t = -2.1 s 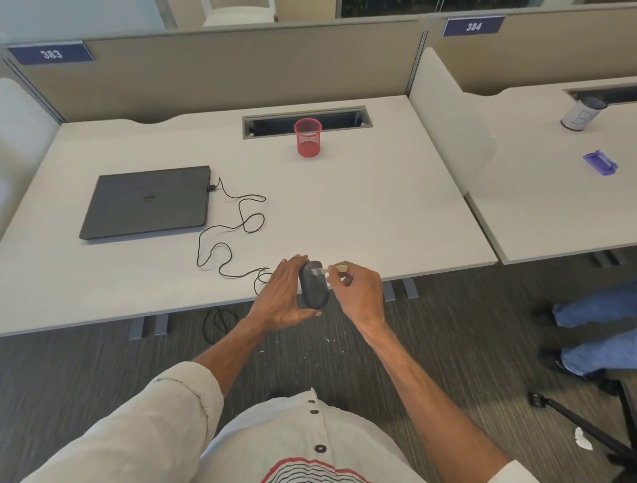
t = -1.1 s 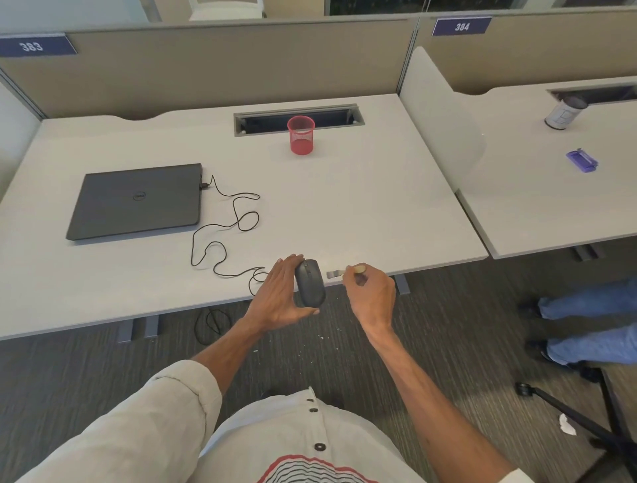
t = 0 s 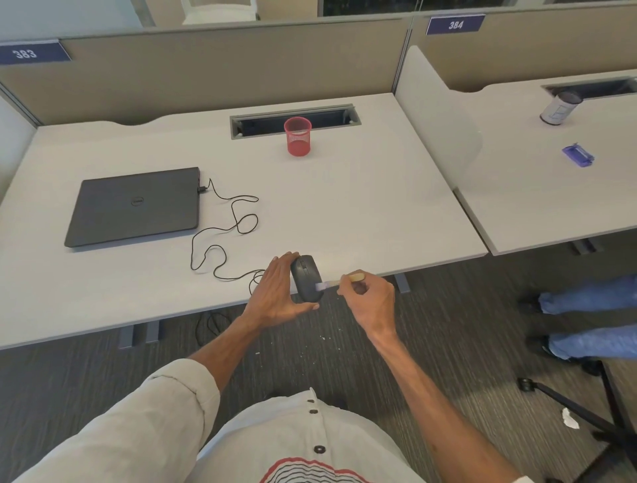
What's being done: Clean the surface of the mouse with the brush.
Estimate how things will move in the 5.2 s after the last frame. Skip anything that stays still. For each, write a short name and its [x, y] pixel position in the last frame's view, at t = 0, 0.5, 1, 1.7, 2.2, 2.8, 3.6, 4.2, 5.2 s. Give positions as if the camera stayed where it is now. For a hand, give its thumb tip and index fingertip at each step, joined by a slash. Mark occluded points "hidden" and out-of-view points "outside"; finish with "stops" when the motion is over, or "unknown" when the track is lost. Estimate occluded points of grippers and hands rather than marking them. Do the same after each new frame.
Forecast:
small wooden-handled brush: [340, 281] [351, 279] [354, 266] [332, 264] [325, 262] [327, 257] [324, 265] [325, 269] [332, 253]
right hand: [344, 278]/[340, 286] [354, 275]/[350, 283] [363, 265]/[356, 268] [343, 267]/[331, 268] [336, 261]/[326, 262] [334, 254]/[328, 258] [326, 259]/[325, 266] [332, 261]/[331, 271] [338, 247]/[334, 256]

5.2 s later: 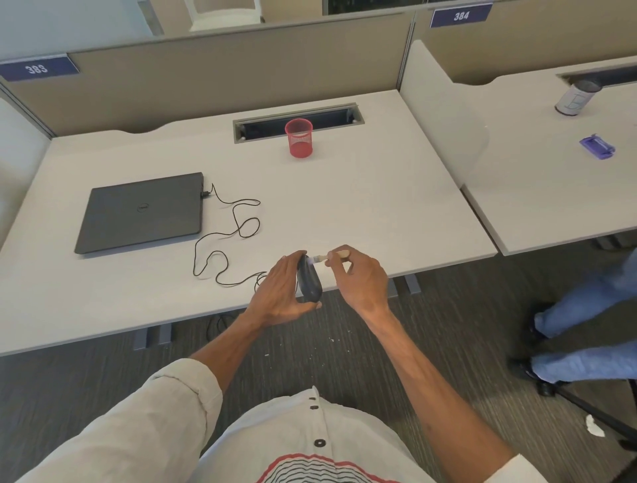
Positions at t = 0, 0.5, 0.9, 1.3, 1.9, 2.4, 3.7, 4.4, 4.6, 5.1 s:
black wired computer mouse: [310, 279] [310, 277] [310, 280] [313, 279] [318, 278] [320, 274] [323, 276] [324, 273] [321, 270] [303, 271]
small wooden-handled brush: [329, 257] [334, 267] [347, 262] [350, 279] [359, 281] [360, 285] [324, 276] [334, 263] stops
left hand: [324, 304]/[303, 253] [325, 304]/[301, 251] [327, 305]/[302, 252] [331, 305]/[304, 251] [340, 300]/[306, 254] [342, 295]/[309, 254] [335, 302]/[312, 248] [338, 299]/[311, 247] [338, 296]/[307, 246] [321, 297]/[296, 247]
right hand: [335, 251]/[331, 260] [343, 258]/[335, 270] [358, 255]/[349, 263] [360, 272]/[351, 283] [369, 276]/[360, 281] [367, 277]/[362, 283] [336, 273]/[326, 278] [345, 270]/[334, 272] [341, 270]/[331, 270] [346, 261]/[339, 260]

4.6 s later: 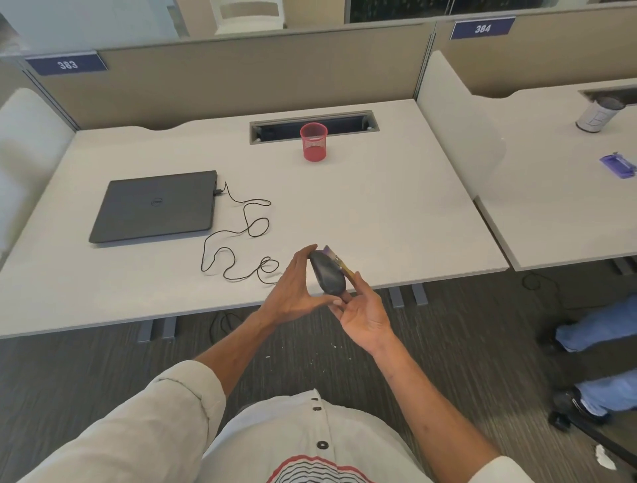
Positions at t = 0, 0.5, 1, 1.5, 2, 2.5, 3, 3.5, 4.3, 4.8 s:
black wired computer mouse: [327, 273] [310, 273] [309, 272] [303, 269] [303, 267] [299, 264] [299, 266] [301, 266] [305, 267] [310, 266]
small wooden-handled brush: [340, 264] [340, 265] [329, 258] [323, 270] [315, 279] [316, 262] [331, 266] [336, 272] [344, 277] [350, 265]
left hand: [343, 300]/[314, 248] [326, 299]/[304, 248] [320, 298]/[303, 244] [315, 295]/[296, 243] [313, 291]/[296, 242] [309, 289]/[291, 239] [309, 290]/[291, 242] [311, 288]/[292, 240] [318, 288]/[297, 241] [324, 289]/[301, 239]
right hand: [348, 274]/[337, 274] [353, 265]/[346, 264] [338, 255]/[333, 256] [326, 263]/[327, 271] [313, 270]/[315, 280] [323, 257]/[318, 257] [336, 262]/[334, 256] [339, 268]/[336, 268] [350, 272]/[350, 266] [360, 252]/[346, 269]

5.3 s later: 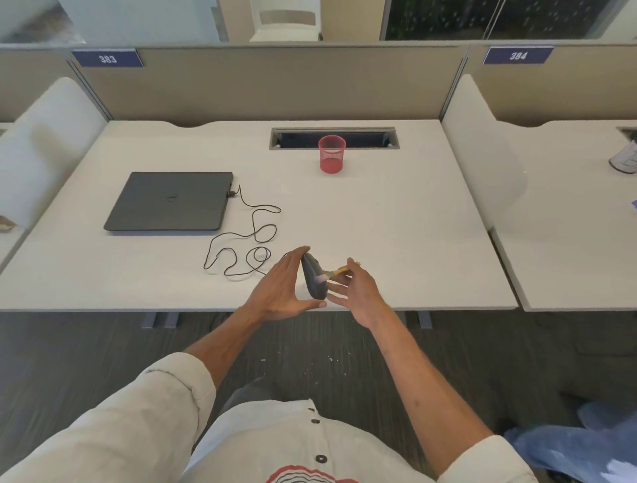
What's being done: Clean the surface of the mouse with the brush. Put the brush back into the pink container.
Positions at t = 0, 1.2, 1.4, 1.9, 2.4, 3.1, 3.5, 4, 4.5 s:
black wired computer mouse: [314, 277] [307, 218] [310, 222] [309, 226] stops
small wooden-handled brush: [337, 272] [318, 213] [319, 216] [319, 221] [334, 214] [330, 173] [339, 143] [335, 133] [332, 146]
left hand: [327, 302]/[307, 247] [313, 230]/[300, 199] [315, 233]/[301, 202] [312, 234]/[300, 200] [301, 210]/[296, 196] [299, 188]/[294, 172] stops
right hand: [347, 263]/[340, 276] [327, 204]/[318, 214] [329, 208]/[321, 215] [329, 210]/[320, 217] [345, 205]/[333, 218] [335, 181]/[336, 178] [339, 144]/[336, 148] [335, 134]/[337, 135] [331, 151]/[336, 150]

